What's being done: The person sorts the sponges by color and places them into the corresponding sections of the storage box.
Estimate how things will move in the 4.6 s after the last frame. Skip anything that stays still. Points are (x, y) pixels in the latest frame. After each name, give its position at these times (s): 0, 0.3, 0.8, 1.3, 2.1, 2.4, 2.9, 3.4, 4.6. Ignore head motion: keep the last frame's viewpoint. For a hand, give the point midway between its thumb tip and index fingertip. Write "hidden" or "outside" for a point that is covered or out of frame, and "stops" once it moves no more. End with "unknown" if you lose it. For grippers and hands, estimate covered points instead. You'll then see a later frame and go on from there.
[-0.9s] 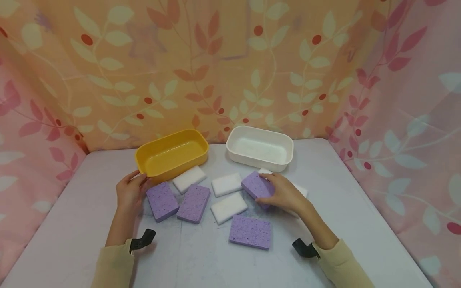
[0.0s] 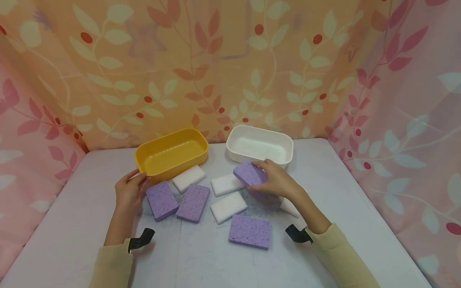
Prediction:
purple sponge: (250, 176) (245, 172) (237, 166) (227, 162) (212, 155) (208, 153) (201, 150) (196, 145) (189, 138)
right hand: (250, 176) (245, 173) (236, 167) (227, 163) (211, 154) (207, 152) (201, 149) (196, 145) (189, 138)

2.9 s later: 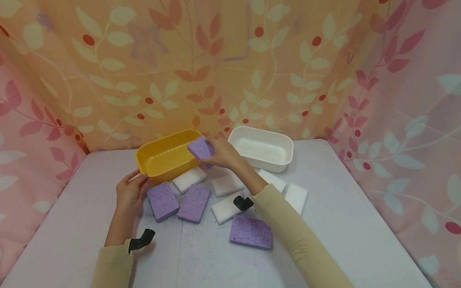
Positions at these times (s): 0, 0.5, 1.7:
purple sponge: (202, 150) (197, 146) (190, 139)
right hand: (202, 150) (197, 146) (190, 139)

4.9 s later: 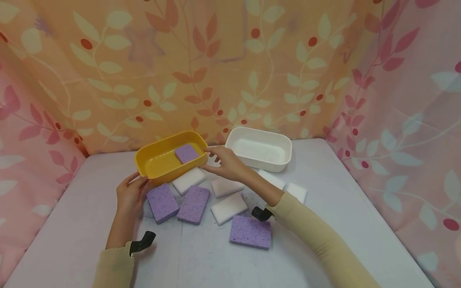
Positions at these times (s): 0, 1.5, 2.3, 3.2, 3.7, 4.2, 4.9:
right hand: (201, 160) (232, 189) (235, 214) (240, 232) (240, 235) (242, 232) (240, 224)

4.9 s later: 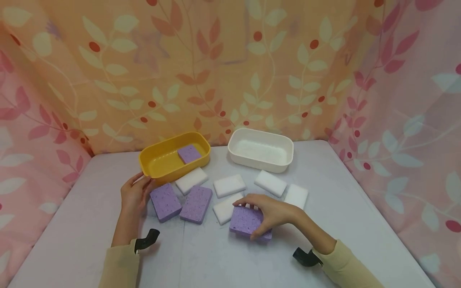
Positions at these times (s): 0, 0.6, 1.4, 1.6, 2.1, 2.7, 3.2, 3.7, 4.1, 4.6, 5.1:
purple sponge: (250, 223) (241, 212) (231, 200) (229, 196) (222, 185) (212, 175) (205, 168) (203, 164) (200, 161) (192, 159) (183, 158)
right hand: (241, 223) (233, 210) (224, 196) (222, 192) (216, 181) (207, 172) (201, 165) (199, 161) (196, 157) (187, 154) (178, 154)

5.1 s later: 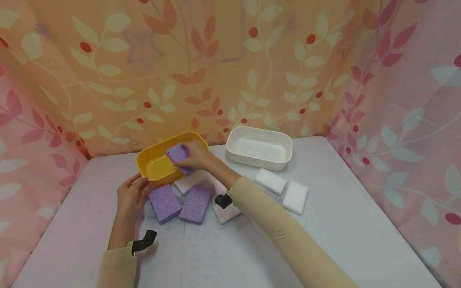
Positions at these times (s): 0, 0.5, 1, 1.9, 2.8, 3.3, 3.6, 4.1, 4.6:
purple sponge: (181, 158) (174, 157) (169, 155) (164, 157) (164, 164) stops
right hand: (175, 155) (168, 154) (164, 152) (158, 152) (156, 153) (155, 155) (159, 158) (164, 164) (169, 169)

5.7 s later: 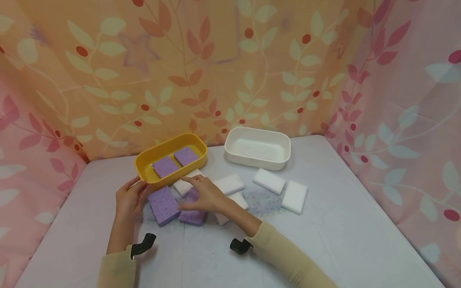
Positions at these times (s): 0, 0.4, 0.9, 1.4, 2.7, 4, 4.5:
purple sponge: (192, 208) (192, 208) (192, 208) (193, 207) (193, 203) (194, 195) (193, 187)
right hand: (178, 193) (182, 199) (185, 204) (187, 208) (190, 203) (194, 194) (193, 186)

